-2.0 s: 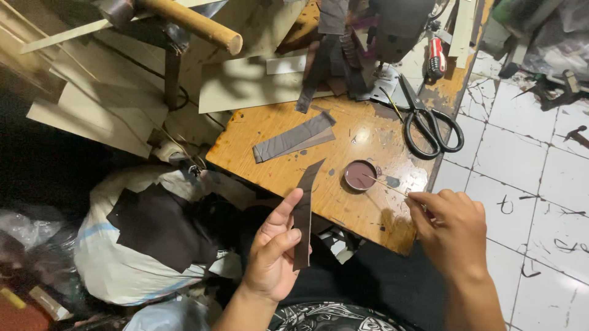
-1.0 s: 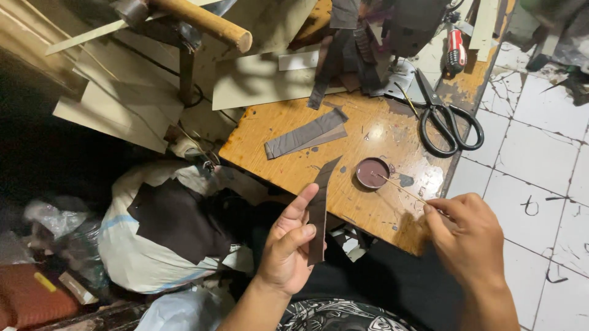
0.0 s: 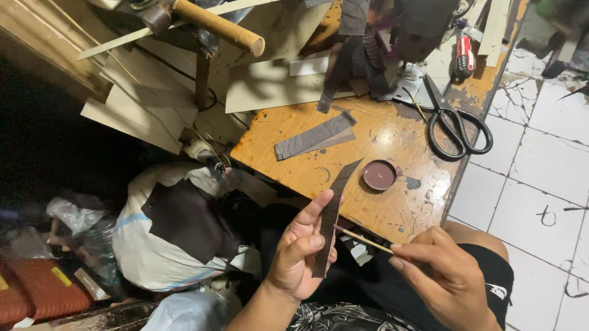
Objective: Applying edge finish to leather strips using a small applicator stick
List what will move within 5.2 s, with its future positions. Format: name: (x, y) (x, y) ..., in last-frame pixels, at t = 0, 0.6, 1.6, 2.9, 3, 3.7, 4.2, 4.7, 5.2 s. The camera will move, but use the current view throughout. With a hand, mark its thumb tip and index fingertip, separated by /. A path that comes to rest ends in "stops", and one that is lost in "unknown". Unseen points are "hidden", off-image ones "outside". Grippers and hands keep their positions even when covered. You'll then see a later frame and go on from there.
dark brown leather strip: (329, 218) (328, 218) (332, 224) (322, 229) (321, 231) (328, 244) (333, 253) (337, 267) (326, 255)
thin wooden applicator stick: (366, 241) (365, 235) (370, 230) (406, 193) (406, 193) (368, 238) (375, 257) (383, 251) (549, 203)
left hand: (323, 240)/(330, 196) (323, 240)/(330, 195) (324, 248)/(333, 201) (315, 224)/(319, 195) (315, 226)/(320, 194) (325, 238)/(333, 199) (332, 246)/(341, 203) (339, 258)/(348, 209) (328, 249)/(334, 204)
right hand: (395, 262)/(394, 249) (392, 258)/(390, 247) (394, 251)/(392, 243) (428, 212)/(430, 209) (429, 212)/(431, 209) (396, 260)/(396, 246) (397, 277)/(400, 263) (405, 275)/(407, 264) (533, 219)/(523, 220)

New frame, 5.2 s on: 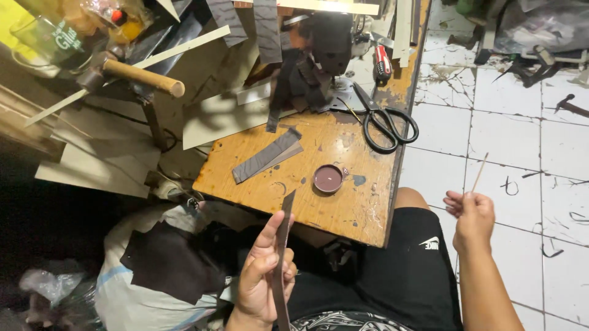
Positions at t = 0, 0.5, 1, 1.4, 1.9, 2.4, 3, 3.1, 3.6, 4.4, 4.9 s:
dark brown leather strip: (278, 263) (280, 240) (282, 226) (284, 227) (269, 251) (270, 246) (275, 262) (275, 265) stops
thin wooden applicator stick: (480, 175) (487, 178) (494, 180) (500, 183) (356, 180) (350, 183) (351, 193) (335, 208) (314, 229) (314, 231) (307, 256)
left hand: (276, 257)/(281, 215) (278, 237)/(277, 204) (280, 215)/(278, 186) (277, 223)/(277, 187) (261, 251)/(261, 214) (259, 243)/(260, 214) (270, 249)/(276, 212) (272, 251)/(278, 213) (274, 256)/(281, 216) stops
right hand: (471, 192)/(464, 194) (403, 205)/(403, 206) (428, 205)/(419, 198) (489, 201)/(487, 202) (380, 188)/(381, 186) (373, 188)/(372, 188) (375, 205)/(373, 194) (360, 227)/(355, 214) (341, 242)/(335, 230) (338, 246)/(333, 234) (329, 263)/(328, 255)

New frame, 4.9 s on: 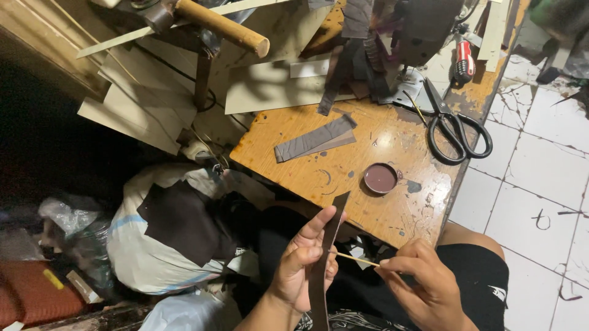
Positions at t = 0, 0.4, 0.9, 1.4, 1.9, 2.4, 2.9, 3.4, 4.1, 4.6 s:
dark brown leather strip: (319, 263) (319, 264) (324, 269) (322, 266) (319, 265) (317, 272) (320, 274) stops
thin wooden applicator stick: (357, 259) (354, 266) (373, 233) (407, 191) (408, 194) (398, 218) (378, 229) (379, 224) (373, 238) (376, 224)
right hand: (381, 273)/(382, 265) (381, 277)/(380, 271) (396, 246)/(400, 238) (430, 209)/(430, 205) (431, 213)/(434, 209) (422, 239)/(423, 231) (405, 251)/(406, 240) (403, 248)/(405, 241) (395, 256)/(398, 252) (394, 249)/(397, 242)

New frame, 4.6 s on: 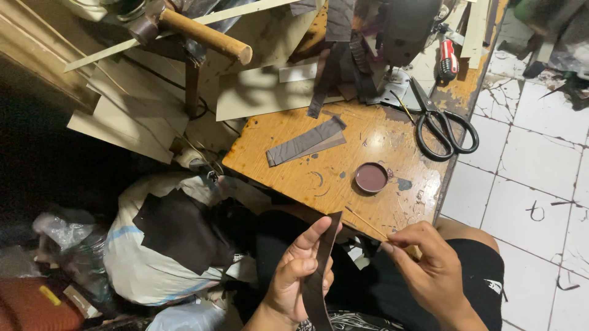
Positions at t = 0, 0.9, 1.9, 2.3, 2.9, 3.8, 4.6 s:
dark brown leather strip: (314, 278) (298, 284) (304, 281) (319, 274) (320, 272) (322, 277) (305, 216)
thin wooden applicator stick: (367, 223) (397, 194) (398, 195) (375, 226) (361, 250) (361, 255) (401, 234)
left hand: (316, 264)/(328, 221) (297, 264)/(306, 222) (305, 260)/(315, 219) (322, 259)/(334, 218) (324, 254)/(336, 213) (326, 254)/(338, 213) (297, 221)/(289, 205)
right hand: (386, 247)/(389, 239) (422, 210)/(423, 209) (424, 214)/(425, 208) (399, 250)/(401, 241) (384, 264)/(386, 256) (378, 270)/(381, 263) (400, 266)/(404, 258)

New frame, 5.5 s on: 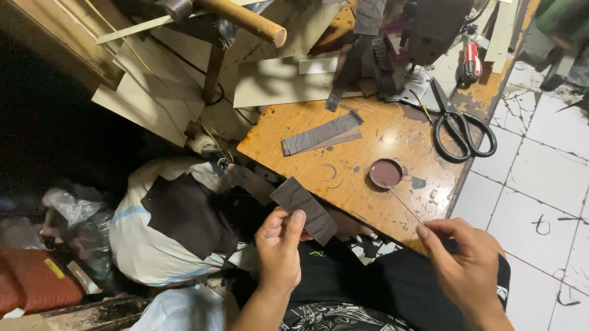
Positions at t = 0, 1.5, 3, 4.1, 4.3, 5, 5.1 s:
dark brown leather strip: (305, 210) (318, 215) (322, 220) (320, 220) (317, 219) stops
thin wooden applicator stick: (406, 207) (372, 225) (365, 228) (354, 239) (385, 218) (407, 188) (409, 188)
left hand: (297, 215)/(300, 220) (311, 224)/(312, 200) (316, 231)/(316, 206) (314, 230)/(314, 206) (312, 229)/(309, 206) (308, 225)/(308, 205) (308, 225)/(308, 204)
right hand: (422, 228)/(424, 230) (402, 248)/(407, 238) (394, 250)/(397, 242) (386, 254)/(386, 244) (409, 232)/(408, 228) (429, 205)/(432, 203) (431, 207)/(435, 206)

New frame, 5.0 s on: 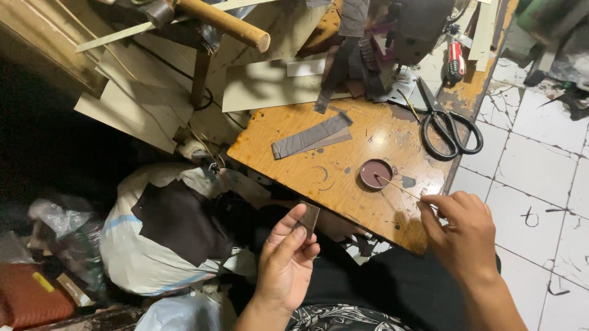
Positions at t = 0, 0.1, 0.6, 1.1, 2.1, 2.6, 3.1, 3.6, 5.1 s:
dark brown leather strip: (308, 221) (308, 221) (313, 219) (317, 221) (319, 221) (320, 223) (324, 223) (323, 222) (248, 186)
thin wooden applicator stick: (400, 188) (401, 189) (397, 209) (351, 240) (351, 246) (359, 233) (366, 225) (353, 238) (396, 193)
left hand: (302, 230)/(303, 209) (302, 229)/(302, 208) (306, 230)/(306, 207) (310, 234)/(311, 209) (312, 232)/(313, 210) (314, 236)/(314, 212) (317, 236)/(317, 212) (316, 235)/(316, 211) (215, 172)/(211, 184)
right hand: (422, 204)/(425, 203) (424, 207)/(428, 206) (423, 223)/(425, 219) (384, 258)/(384, 246) (383, 259)/(383, 248) (388, 251)/(389, 243) (392, 245)/(395, 239) (382, 257)/(383, 247) (406, 219)/(410, 216)

